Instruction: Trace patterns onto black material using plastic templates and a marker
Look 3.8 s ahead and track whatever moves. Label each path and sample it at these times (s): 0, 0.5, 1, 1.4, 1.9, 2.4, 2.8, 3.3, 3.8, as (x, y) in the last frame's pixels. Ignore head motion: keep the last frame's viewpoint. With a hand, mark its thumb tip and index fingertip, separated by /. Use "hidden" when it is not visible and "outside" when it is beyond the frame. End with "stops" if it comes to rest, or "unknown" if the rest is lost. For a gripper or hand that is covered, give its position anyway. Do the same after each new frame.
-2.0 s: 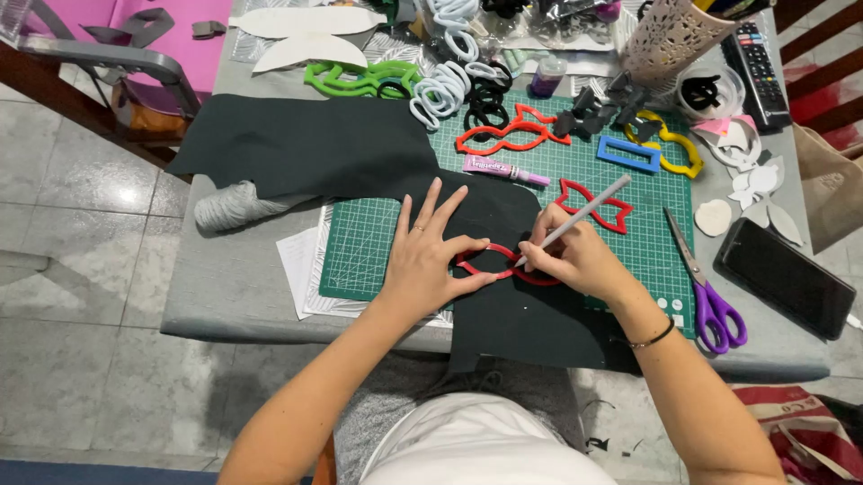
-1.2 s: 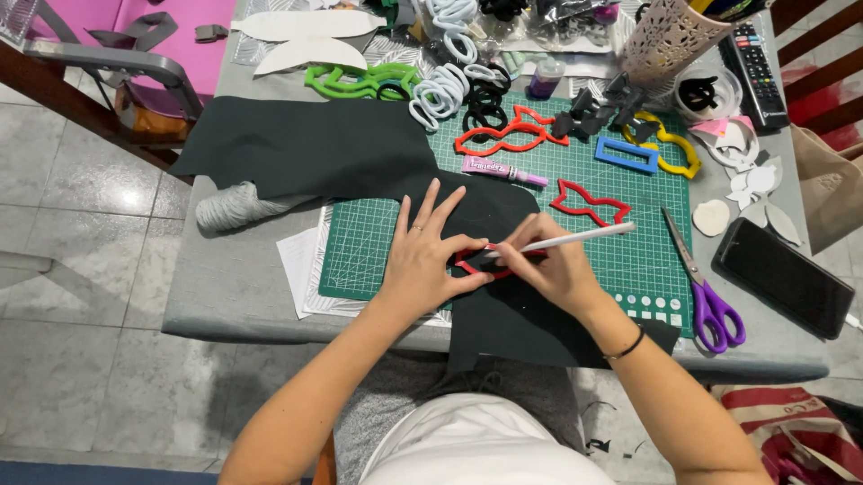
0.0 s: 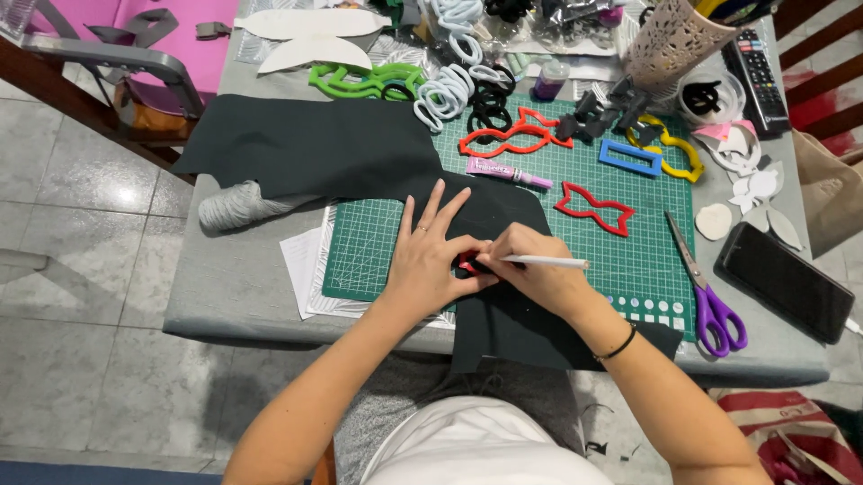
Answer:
white marker pen: (534, 260) (576, 272) (589, 266) (608, 253) (583, 308) (588, 296) (674, 276) (609, 248) (604, 263)
red rounded bow template: (473, 265) (515, 265) (517, 266) stops
left hand: (494, 280)/(486, 247) (497, 281)/(489, 246) (497, 282)/(490, 246) (498, 281)/(490, 246) (498, 281)/(490, 245) (546, 288)/(543, 252) stops
right hand: (488, 259)/(500, 262) (524, 262)/(538, 270) (528, 259)/(547, 268) (539, 252)/(555, 256) (553, 277)/(558, 258) (555, 281)/(558, 260) (602, 251)/(598, 245) (549, 251)/(568, 251) (544, 254)/(563, 259)

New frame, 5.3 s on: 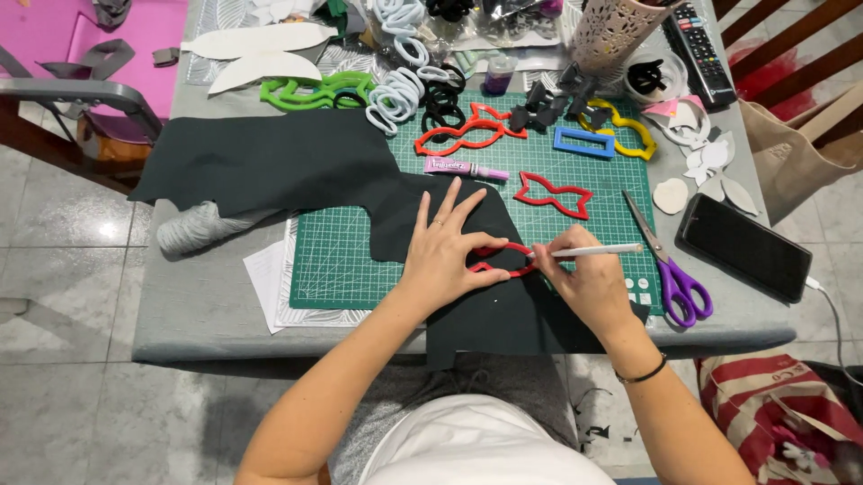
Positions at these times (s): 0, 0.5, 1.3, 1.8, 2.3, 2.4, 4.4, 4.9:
white marker pen: (585, 251) (585, 246) (583, 234) (542, 229) (563, 218) (565, 215) (595, 319) (649, 210)
red rounded bow template: (488, 260) (489, 260) (488, 260) (482, 259) (488, 260) (487, 261) (520, 307) (611, 170)
left hand: (508, 277)/(503, 243) (509, 277)/(504, 242) (508, 276)/(503, 242) (498, 274)/(500, 242) (508, 275)/(503, 240) (510, 275)/(504, 241) (527, 384)/(512, 314) unknown
right hand: (537, 248)/(551, 254) (540, 247)/(555, 252) (534, 248)/(551, 250) (490, 251)/(506, 250) (528, 251)/(544, 246) (530, 250)/(543, 245) (542, 327)/(543, 292) (627, 198)/(642, 170)

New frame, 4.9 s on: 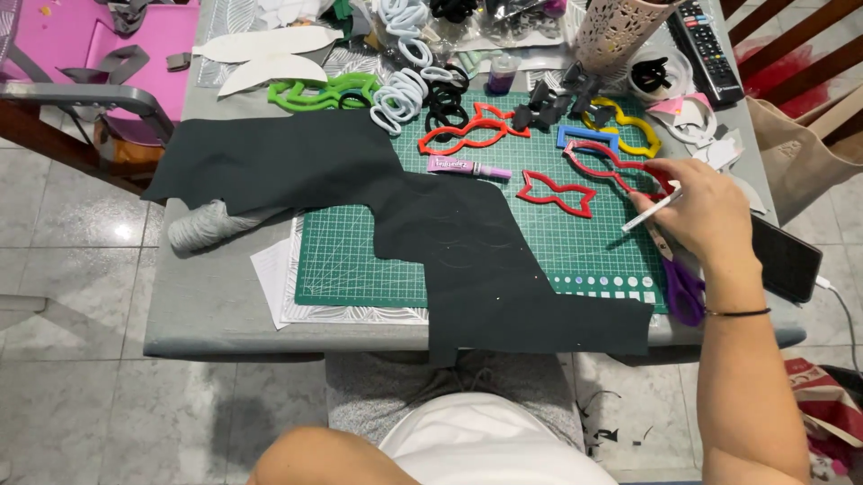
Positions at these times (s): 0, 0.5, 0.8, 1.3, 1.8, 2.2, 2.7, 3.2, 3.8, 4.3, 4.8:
white marker pen: (655, 207) (621, 210) (624, 210) (655, 223) (688, 310) (671, 321) (697, 289) (642, 269) stops
red notched bow-tail template: (557, 194) (556, 195) (559, 194) (588, 197) (615, 274) (596, 295) (623, 253) (576, 250) (581, 253) stops
black material sheet: (396, 187) (396, 187) (396, 187) (396, 187) (398, 188) (398, 188) (373, 148) stops
right hand: (633, 195)/(648, 168) (582, 224)/(592, 186) (585, 226)/(593, 188) (606, 233)/(626, 201) (635, 317)/(650, 277) (620, 330)/(632, 291) (641, 292)/(660, 255) (604, 270)/(609, 243) stops

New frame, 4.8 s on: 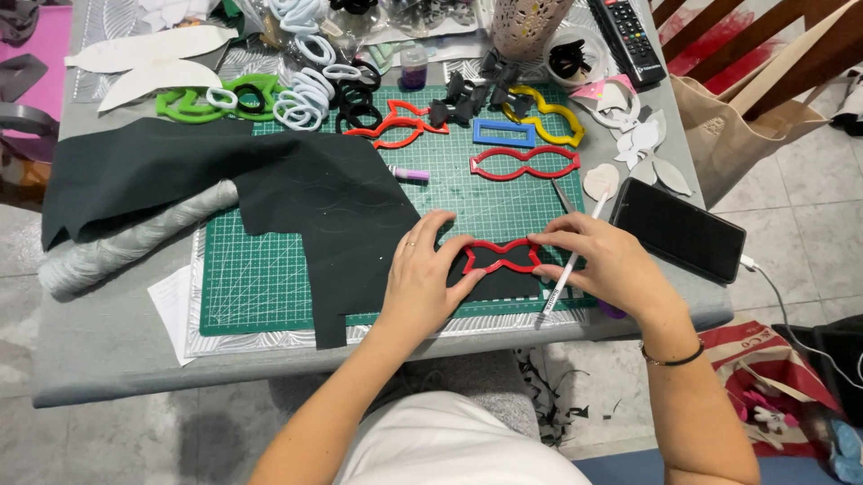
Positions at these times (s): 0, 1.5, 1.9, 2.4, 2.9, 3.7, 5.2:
white marker pen: (572, 261) (536, 244) (535, 245) (535, 252) (539, 247) (545, 218) (530, 246)
right hand: (536, 271)/(535, 242) (487, 240)/(507, 244) (485, 241)/(505, 245) (487, 249)/(506, 255) (489, 244)/(507, 250) (511, 236)/(525, 234) (484, 249)/(495, 247)

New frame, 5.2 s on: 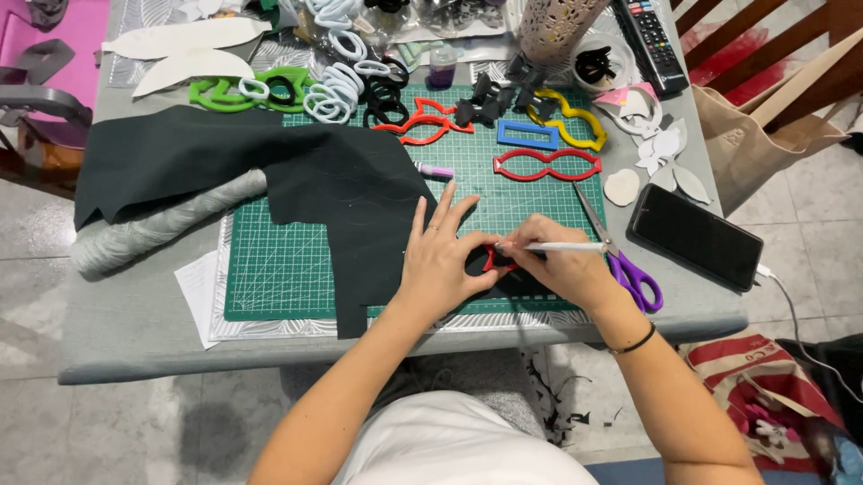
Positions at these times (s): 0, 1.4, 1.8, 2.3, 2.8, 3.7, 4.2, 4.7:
white marker pen: (556, 247) (604, 227) (569, 237) (598, 226) (592, 242) (601, 246) (582, 240) (570, 235)
right hand: (508, 248)/(521, 246) (558, 235)/(576, 236) (530, 247)/(543, 246) (560, 238)/(575, 234) (554, 242)/(569, 249) (558, 252)/(573, 256) (540, 252)/(556, 252) (530, 249)/(544, 245)

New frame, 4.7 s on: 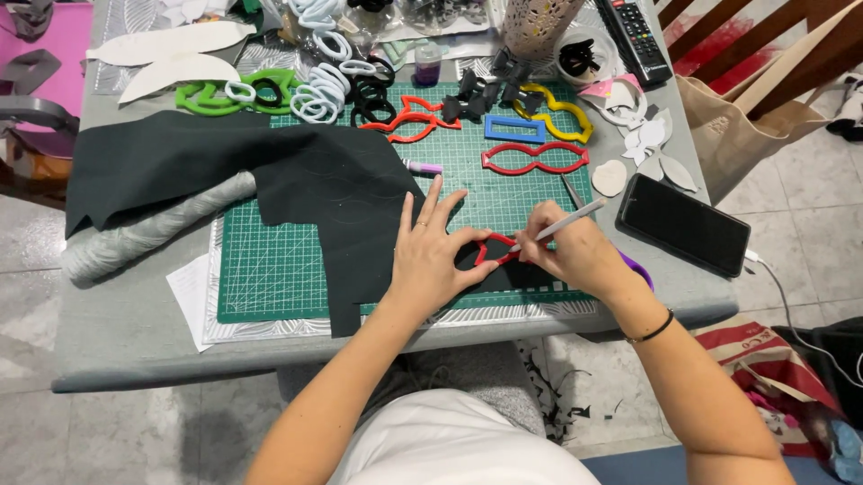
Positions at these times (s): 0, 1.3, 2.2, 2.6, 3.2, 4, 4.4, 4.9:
white marker pen: (558, 226) (641, 259) (598, 268) (594, 266) (599, 266) (623, 267) (566, 267) (553, 272)
red notched bow-tail template: (512, 251) (516, 262) (517, 272) (516, 265) (517, 270) (518, 270) (514, 273) (508, 274)
left hand: (496, 266)/(486, 236) (500, 284)/(494, 245) (493, 293)/(489, 254) (487, 282)/(482, 250) (489, 289)/(482, 257) (500, 287)/(490, 254) stops
right hand: (520, 242)/(533, 237) (610, 227)/(593, 211) (546, 285)/(547, 253) (546, 279)/(548, 248) (547, 284)/(548, 253) (590, 260)/(589, 228) (521, 261)/(542, 262) (505, 255)/(526, 262)

